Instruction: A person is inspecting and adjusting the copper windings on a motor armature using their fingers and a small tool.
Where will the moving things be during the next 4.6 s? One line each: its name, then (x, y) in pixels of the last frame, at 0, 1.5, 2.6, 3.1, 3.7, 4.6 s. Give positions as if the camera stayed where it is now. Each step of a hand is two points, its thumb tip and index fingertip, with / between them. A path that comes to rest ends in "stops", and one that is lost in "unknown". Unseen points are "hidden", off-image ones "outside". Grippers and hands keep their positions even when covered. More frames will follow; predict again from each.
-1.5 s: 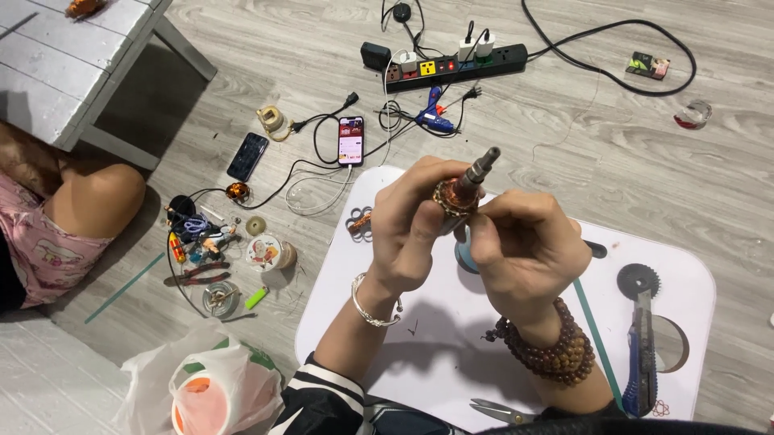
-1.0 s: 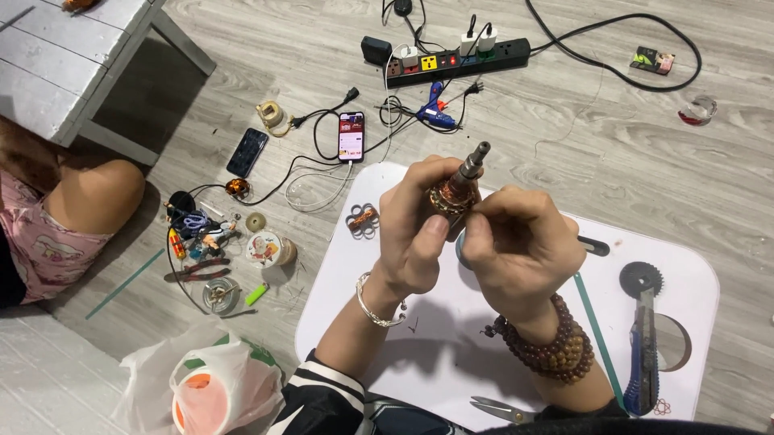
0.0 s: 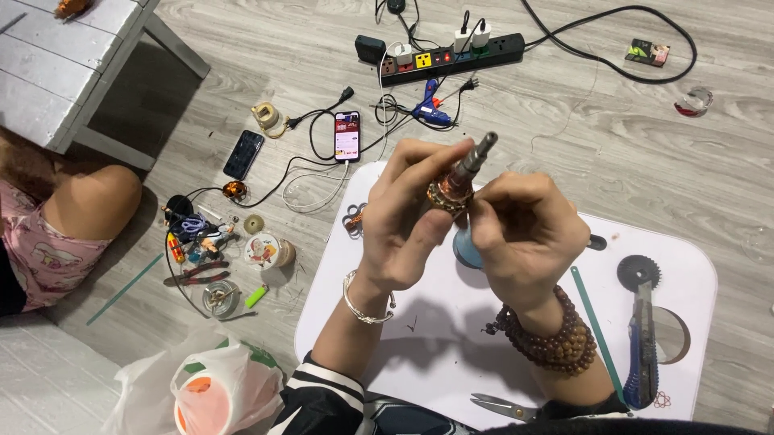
motor armature with copper windings: (453, 188) (451, 194) (447, 189) (447, 195) (447, 198) (439, 207)
left hand: (447, 208)/(463, 144) (442, 215)/(463, 160) (439, 215)/(461, 163) (437, 219)/(464, 170) (447, 228)/(471, 173) (429, 229)/(470, 181)
right hand: (476, 197)/(480, 200) (467, 205)/(478, 209) (478, 208)/(488, 213) (474, 206)/(484, 209) (469, 210)/(479, 214) (464, 216)/(474, 219)

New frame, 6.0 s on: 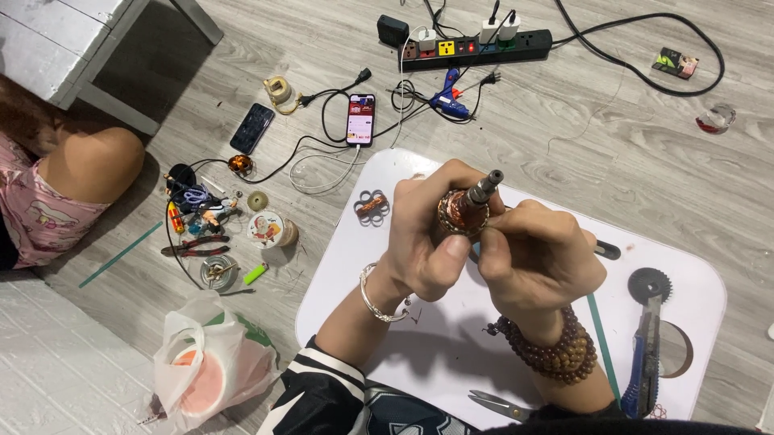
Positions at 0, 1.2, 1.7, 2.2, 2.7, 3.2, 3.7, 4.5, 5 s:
motor armature with copper windings: (466, 209) (483, 184) (484, 192) (484, 193) (484, 194) (472, 200) stops
left hand: (474, 239)/(503, 201) (472, 209)/(511, 142) (481, 216)/(513, 161) (480, 217)/(510, 165) (481, 221)/(511, 164) (471, 223)/(507, 179) (473, 234)/(504, 185) (468, 235)/(504, 194) (474, 236)/(501, 188)
right hand: (484, 225)/(496, 227) (503, 197)/(508, 204) (503, 201)/(514, 210) (503, 201)/(512, 212) (502, 204)/(511, 211) (490, 211)/(499, 217) (490, 215)/(501, 223) (488, 219)/(499, 227) (484, 217)/(497, 223)

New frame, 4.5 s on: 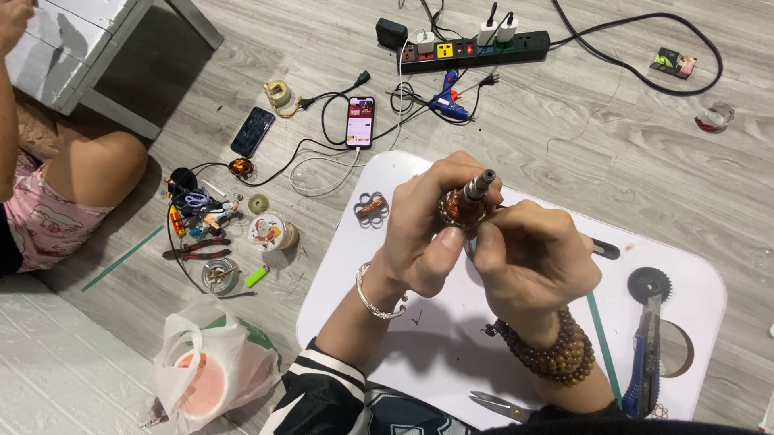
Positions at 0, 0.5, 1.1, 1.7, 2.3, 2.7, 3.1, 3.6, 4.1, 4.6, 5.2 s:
motor armature with copper windings: (463, 207) (464, 203) (491, 181) (478, 200) (475, 206) (468, 200) (481, 211) (479, 212) (465, 217) (471, 220) (474, 221)
left hand: (463, 234)/(499, 194) (469, 235)/(497, 188) (488, 210)/(505, 140) (475, 233)/(494, 172) (479, 228)/(497, 170) (466, 222)/(498, 176) (478, 241)/(505, 187) (480, 244)/(504, 188) (449, 234)/(483, 183) (455, 240)/(487, 191) (471, 242)/(480, 193)
right hand: (484, 219)/(496, 227) (480, 217)/(493, 223) (510, 209)/(524, 202) (493, 226)/(518, 215) (498, 218)/(512, 217) (495, 239)/(523, 228) (481, 253)/(502, 246) (482, 253)/(502, 248) (494, 249)/(513, 246) (489, 252)/(504, 249) (486, 263)/(503, 250)

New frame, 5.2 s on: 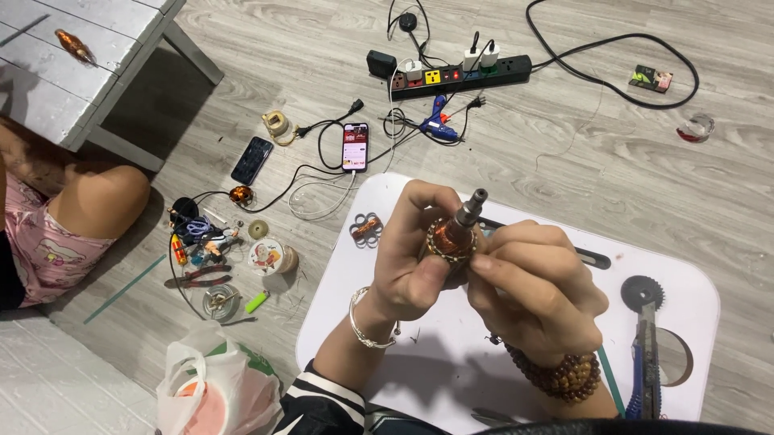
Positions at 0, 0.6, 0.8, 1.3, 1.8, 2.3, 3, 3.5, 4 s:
motor armature with copper windings: (452, 238) (461, 235) (465, 234) (483, 241) (480, 241) (450, 268) (438, 251) (421, 243) (428, 237)
left hand: (450, 258)/(456, 212) (473, 266)/(462, 206) (485, 268)/(466, 206) (486, 272)/(483, 217) (479, 272)/(477, 219) (467, 307)/(446, 235) (417, 264)/(451, 216) (411, 263)/(426, 205) (430, 258)/(431, 212)
right hand: (466, 278)/(480, 265) (472, 279)/(491, 269) (480, 260)/(504, 262) (525, 242)/(536, 238) (509, 250)/(527, 247) (487, 275)/(494, 263) (463, 282)/(473, 270) (451, 283)/(460, 257) (456, 274)/(464, 258)

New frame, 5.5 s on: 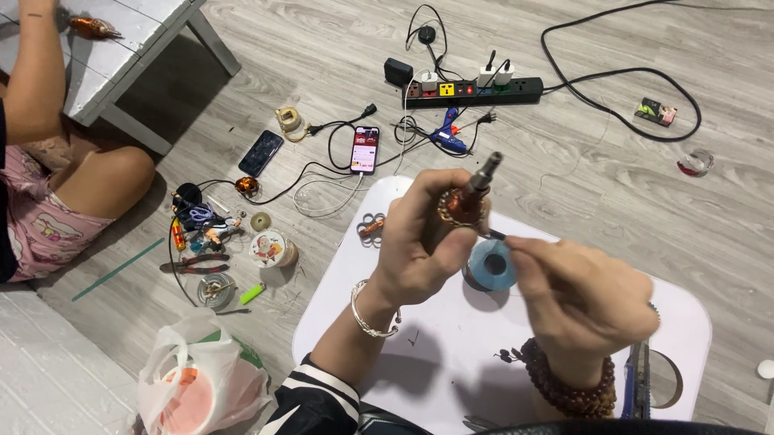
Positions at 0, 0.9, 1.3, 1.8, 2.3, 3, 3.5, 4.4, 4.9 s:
motor armature with copper windings: (463, 205) (459, 216) (460, 216) (445, 204) (475, 211) (486, 221) (477, 219) (475, 234) (470, 245)
left hand: (471, 236)/(477, 187) (482, 254)/(468, 191) (438, 244)/(479, 187) (445, 222)/(455, 176) (486, 231)/(484, 182) (480, 250)/(497, 190) (468, 245)/(487, 190) (460, 250)/(492, 212) (458, 261)/(490, 229)
right hand: (513, 251)/(521, 243) (569, 206)/(577, 199) (577, 199)/(585, 191) (589, 219)/(591, 214) (489, 243)/(504, 213) (527, 238)/(529, 229) (522, 239)/(532, 229) (522, 243)/(527, 232) (526, 248)/(536, 233)

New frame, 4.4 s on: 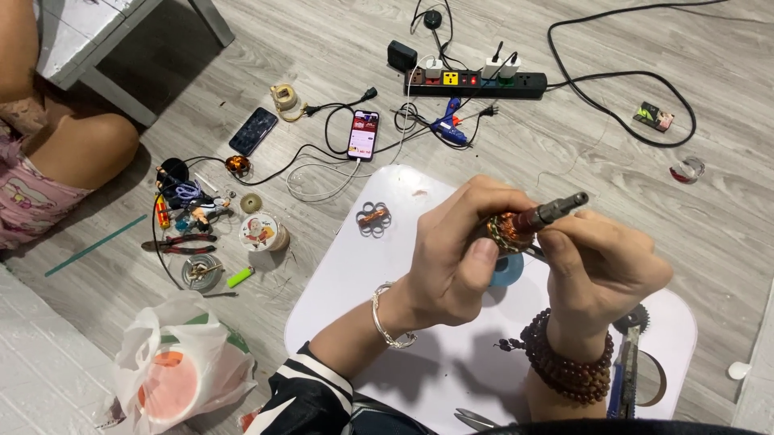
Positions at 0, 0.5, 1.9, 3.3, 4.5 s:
motor armature with copper windings: (510, 228) (505, 240) (502, 226) (512, 211) (510, 220)
left hand: (494, 244)/(530, 207) (492, 256)/(527, 224) (493, 253)/(522, 208) (498, 238)/(529, 191) (489, 236)/(528, 199)
right hand: (546, 239)/(552, 229) (548, 245)/(559, 230) (541, 242)/(546, 229) (529, 236)/(536, 229) (529, 240)/(534, 234)

